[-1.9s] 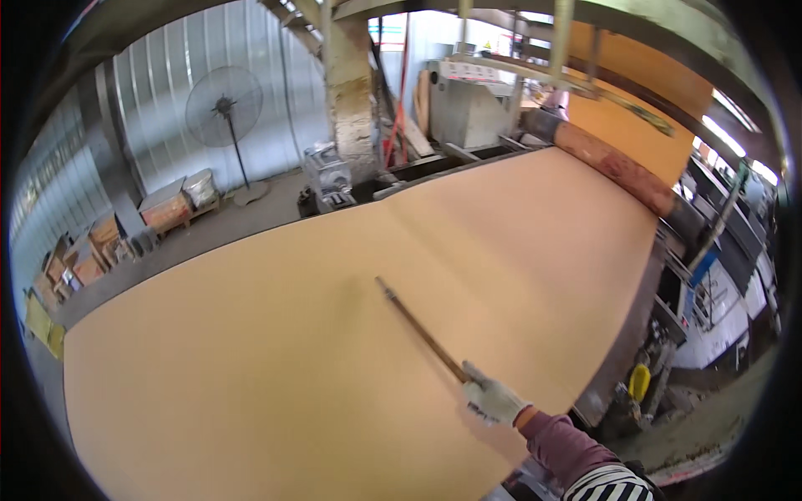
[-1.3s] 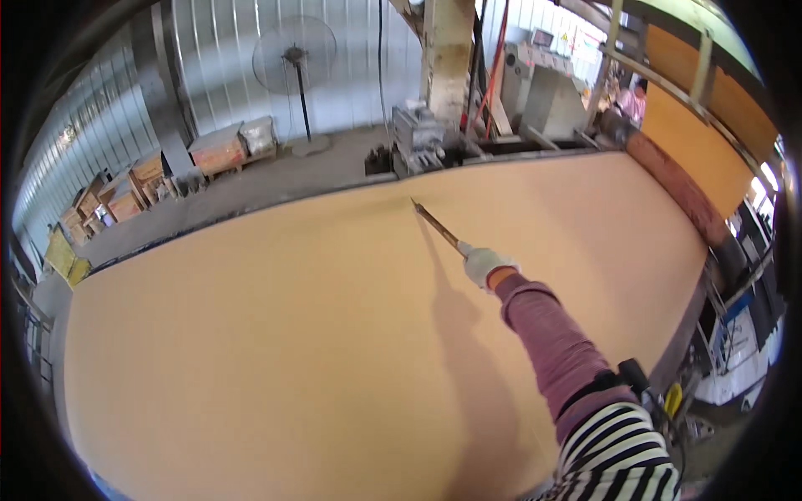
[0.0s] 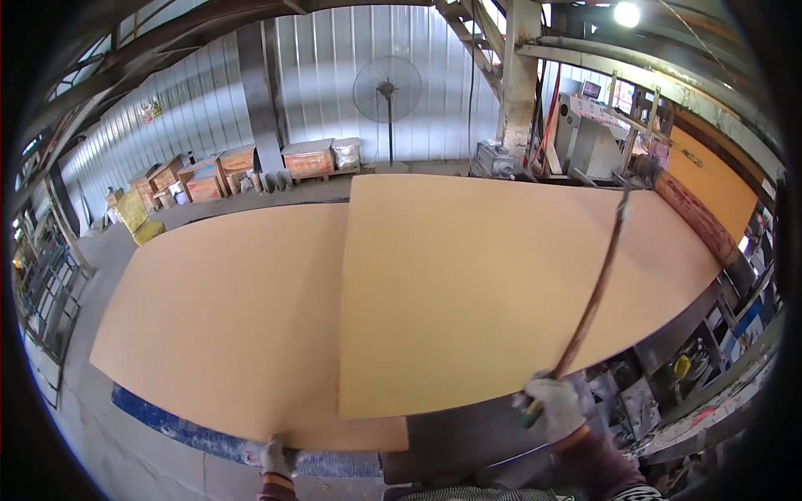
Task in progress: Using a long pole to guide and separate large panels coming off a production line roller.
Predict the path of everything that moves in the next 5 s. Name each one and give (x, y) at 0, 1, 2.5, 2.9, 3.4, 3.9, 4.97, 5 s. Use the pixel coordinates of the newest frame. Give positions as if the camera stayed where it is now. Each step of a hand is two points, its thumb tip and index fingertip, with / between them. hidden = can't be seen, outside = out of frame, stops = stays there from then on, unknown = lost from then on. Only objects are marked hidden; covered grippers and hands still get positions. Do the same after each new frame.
long wooden pole with blade tip: (594, 303) (549, 356) (522, 212) (576, 337) (601, 350) (581, 319) (553, 353) (556, 355)
large tan panel: (226, 319) (203, 257) hidden hidden hidden hidden hidden hidden
large tan panel: (476, 288) (513, 282) (422, 262) (406, 300) (292, 347) (299, 367) stops
large tan panel: hidden hidden hidden hidden (560, 284) (560, 284) (442, 300) (445, 306)
left hand: (283, 443)/(288, 435) (347, 429)/(356, 432) (363, 429)/(365, 427) (320, 441)/(324, 435) (364, 447)/(361, 443) (431, 412)/(425, 403) (403, 423)/(407, 417) (405, 427)/(406, 421)
right hand: (528, 391)/(525, 390) (557, 408)/(551, 419) (536, 224)/(532, 225) (618, 363)/(610, 355) (620, 435)/(620, 434) (609, 382)/(618, 394) (584, 422)/(577, 421) (580, 421)/(575, 423)

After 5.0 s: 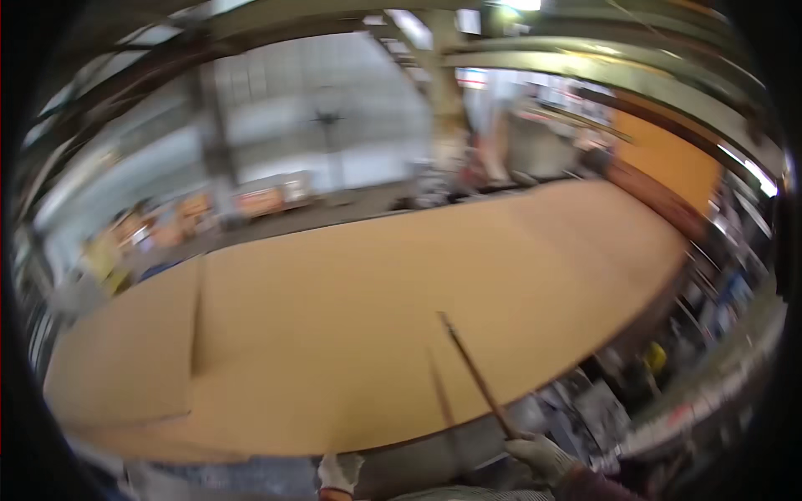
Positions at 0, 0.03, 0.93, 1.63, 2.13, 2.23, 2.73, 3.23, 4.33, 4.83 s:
long wooden pole with blade tip: (476, 376) (481, 377) (503, 290) (466, 263) (563, 386) (560, 367) (520, 324) (398, 397) (478, 324) (507, 279)
large tan panel: (363, 326) (365, 332) hidden hidden (292, 337) (284, 335) (195, 357) (157, 348) hidden hidden
large tan panel: hidden hidden hidden hidden (471, 296) (471, 296) (471, 296) (337, 343) (456, 262) (425, 239)
right hand: (516, 447)/(513, 445) (512, 446)/(510, 447) (530, 322)/(529, 317) (488, 283)/(487, 283) (542, 476)/(552, 464) (518, 434)/(525, 430) (456, 408)/(457, 404) (404, 470)/(408, 469) (504, 380)/(499, 388) (530, 311)/(527, 304)

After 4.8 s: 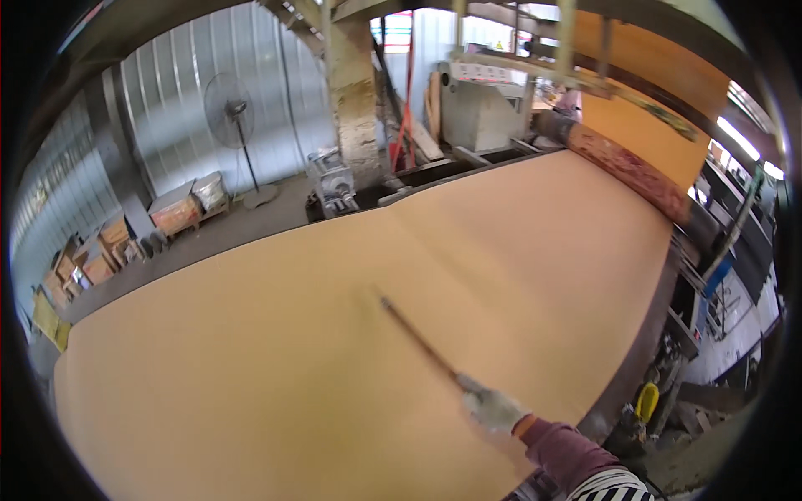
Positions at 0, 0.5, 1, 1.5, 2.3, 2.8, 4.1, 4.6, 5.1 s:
long wooden pole with blade tip: (426, 347) (353, 257) outside outside outside outside (402, 279) (351, 309) hidden
large tan panel: (244, 376) (208, 381) (204, 468) hidden hidden hidden hidden hidden hidden
large tan panel: hidden hidden (447, 414) (447, 414) (276, 451) (255, 470) (237, 360) (194, 416) (181, 464)
right hand: (465, 399)/(462, 378) (372, 281)/(372, 269) unknown

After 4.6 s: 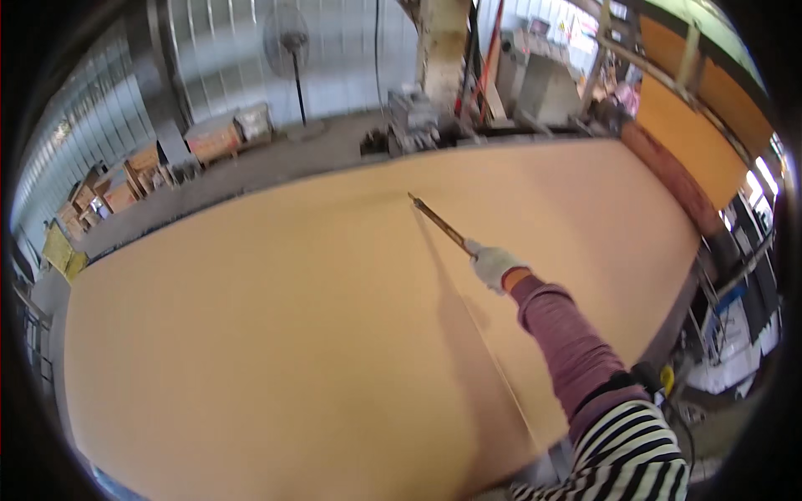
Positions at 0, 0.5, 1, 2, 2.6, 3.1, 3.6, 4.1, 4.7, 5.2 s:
long wooden pole with blade tip: (449, 230) outside (558, 441) (457, 487) (501, 395) (501, 302) (452, 176) (504, 366) (529, 486) outside
large tan panel: (257, 351) (213, 412) (134, 434) (74, 395) hidden hidden hidden hidden hidden hidden
large tan panel: hidden (529, 385) (529, 385) (328, 443) (334, 453) (398, 292) (316, 274) (256, 390) (151, 498) hidden
left hand: outside/(295, 495) (208, 500)/(215, 494) outside outside (384, 500)/outside (375, 453)/(390, 453) (346, 466)/(358, 462) outside outside outside

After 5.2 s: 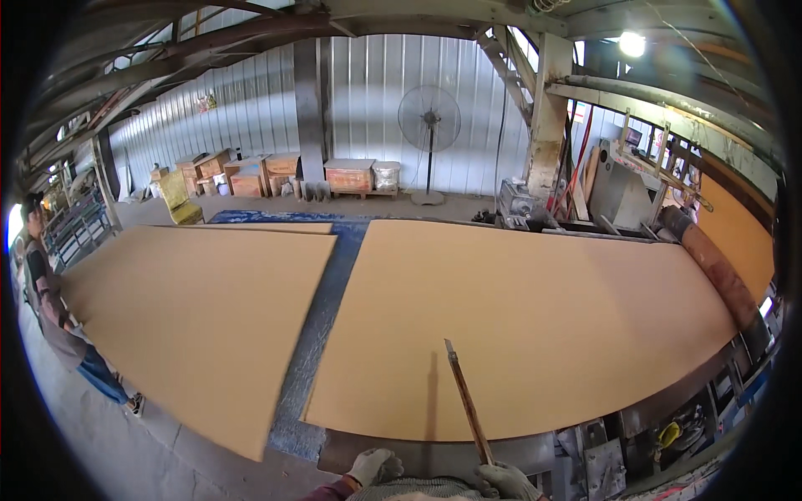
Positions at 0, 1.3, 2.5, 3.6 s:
long wooden pole with blade tip: (467, 406) (511, 398) (522, 251) (561, 371)
large tan panel: (482, 326) (489, 319) (429, 259) (251, 308)
left hand: (388, 453)/(392, 455) (430, 426)/(435, 433) (369, 413)/(378, 416) (208, 399)/(217, 402)
right hand: (480, 466)/(483, 477) (504, 450)/(505, 463) (530, 270)/(531, 266) (505, 419)/(506, 424)

